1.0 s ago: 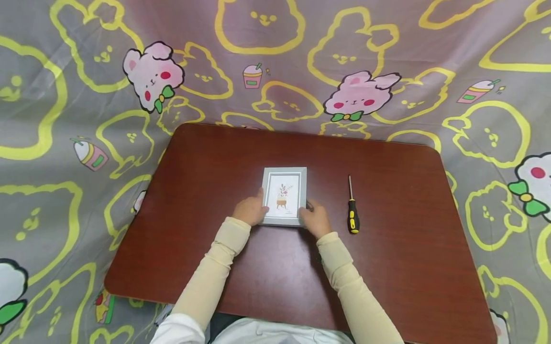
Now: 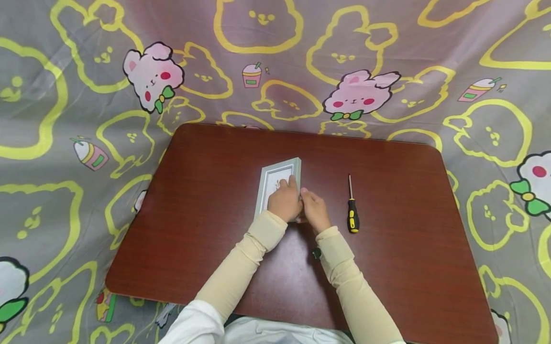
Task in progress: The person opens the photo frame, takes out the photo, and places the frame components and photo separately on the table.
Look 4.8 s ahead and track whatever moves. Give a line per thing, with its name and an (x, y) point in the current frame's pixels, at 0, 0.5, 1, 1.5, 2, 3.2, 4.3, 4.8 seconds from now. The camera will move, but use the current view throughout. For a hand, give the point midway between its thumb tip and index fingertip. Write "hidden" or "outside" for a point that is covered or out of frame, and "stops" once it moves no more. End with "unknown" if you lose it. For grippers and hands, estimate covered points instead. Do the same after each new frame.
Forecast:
white photo frame: (279, 186) (276, 184) (276, 170) (285, 164) (289, 162) (300, 179) (305, 184) (306, 187)
left hand: (296, 186) (292, 183) (282, 179) (284, 175) (285, 172) (283, 169) (281, 176) (282, 181)
right hand: (299, 194) (296, 188) (291, 188) (282, 198) (288, 197) (311, 193) (322, 190) (321, 194)

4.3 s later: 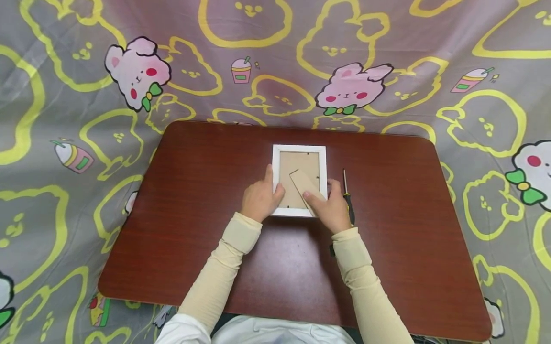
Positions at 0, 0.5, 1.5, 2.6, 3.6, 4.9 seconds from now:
white photo frame: (299, 181) (299, 184) (298, 200) stops
black and yellow screwdriver: (347, 198) (347, 198) (347, 198) (347, 198) (346, 195) (313, 213)
left hand: (274, 174) (275, 178) (276, 195) (282, 203) stops
right hand: (316, 187) (315, 190) (311, 207) (312, 207) (352, 203) (322, 221)

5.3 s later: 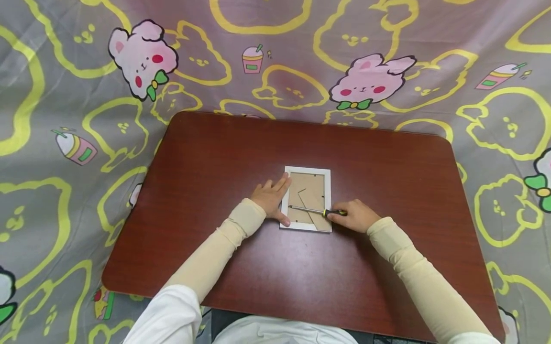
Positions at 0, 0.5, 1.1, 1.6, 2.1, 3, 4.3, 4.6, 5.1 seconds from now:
black and yellow screwdriver: (323, 212) (321, 211) (318, 204) (307, 201) (295, 201) (304, 199) (306, 184) (303, 183) (296, 185)
right hand: (329, 218) (329, 216) (326, 209) (311, 202) (299, 197) (313, 198) (306, 158) (302, 156) (292, 156)

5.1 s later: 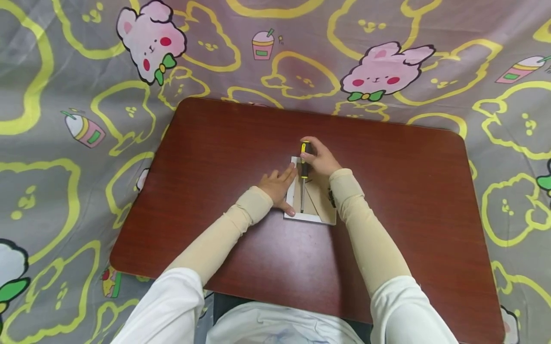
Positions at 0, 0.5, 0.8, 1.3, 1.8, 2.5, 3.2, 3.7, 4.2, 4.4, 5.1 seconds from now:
black and yellow screwdriver: (304, 177) (305, 180) (306, 189) (308, 196) (337, 187) (328, 194) (326, 195) (331, 191) (337, 173) (338, 165) (338, 171)
right hand: (301, 147) (301, 158) (300, 174) (302, 191) (337, 190) (330, 214) (326, 212) (332, 197) (335, 177) (339, 167) (340, 174)

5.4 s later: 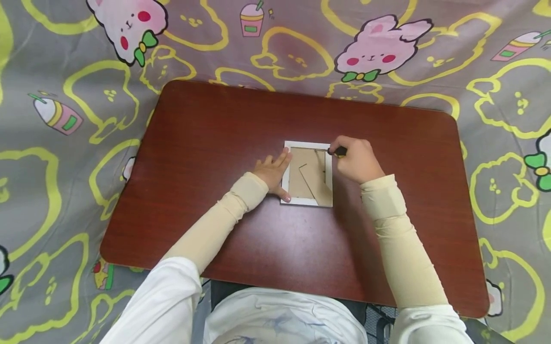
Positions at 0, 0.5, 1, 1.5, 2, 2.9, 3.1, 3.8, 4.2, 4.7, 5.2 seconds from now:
black and yellow screwdriver: (334, 151) (327, 135) (328, 137) (324, 171) (287, 168) (292, 166) (291, 166) (303, 155) (326, 150) (336, 152) (302, 158)
right hand: (336, 154) (330, 130) (334, 128) (319, 170) (278, 170) (266, 164) (267, 164) (288, 151) (313, 145) (323, 143) (287, 154)

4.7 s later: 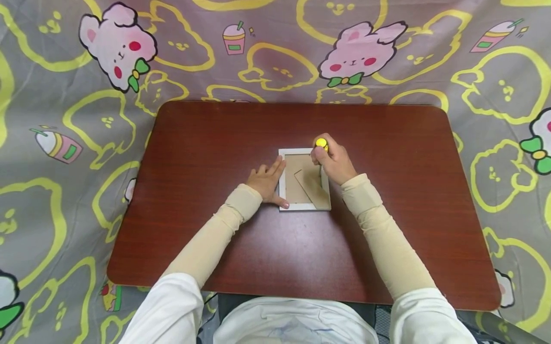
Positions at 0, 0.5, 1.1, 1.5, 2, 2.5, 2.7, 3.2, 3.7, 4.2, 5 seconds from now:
white photo frame: (304, 180) (304, 180) (304, 180) (304, 180) (304, 180) (304, 180) (304, 180) (304, 180) (302, 177) (305, 167) (303, 154)
black and yellow screwdriver: (321, 155) (290, 164) (322, 154) (322, 153) (366, 162) (378, 161) (389, 183) stops
right hand: (310, 147) (277, 161) (314, 147) (317, 143) (368, 159) (376, 160) (341, 175) (325, 187) (320, 191) (316, 184) (309, 182)

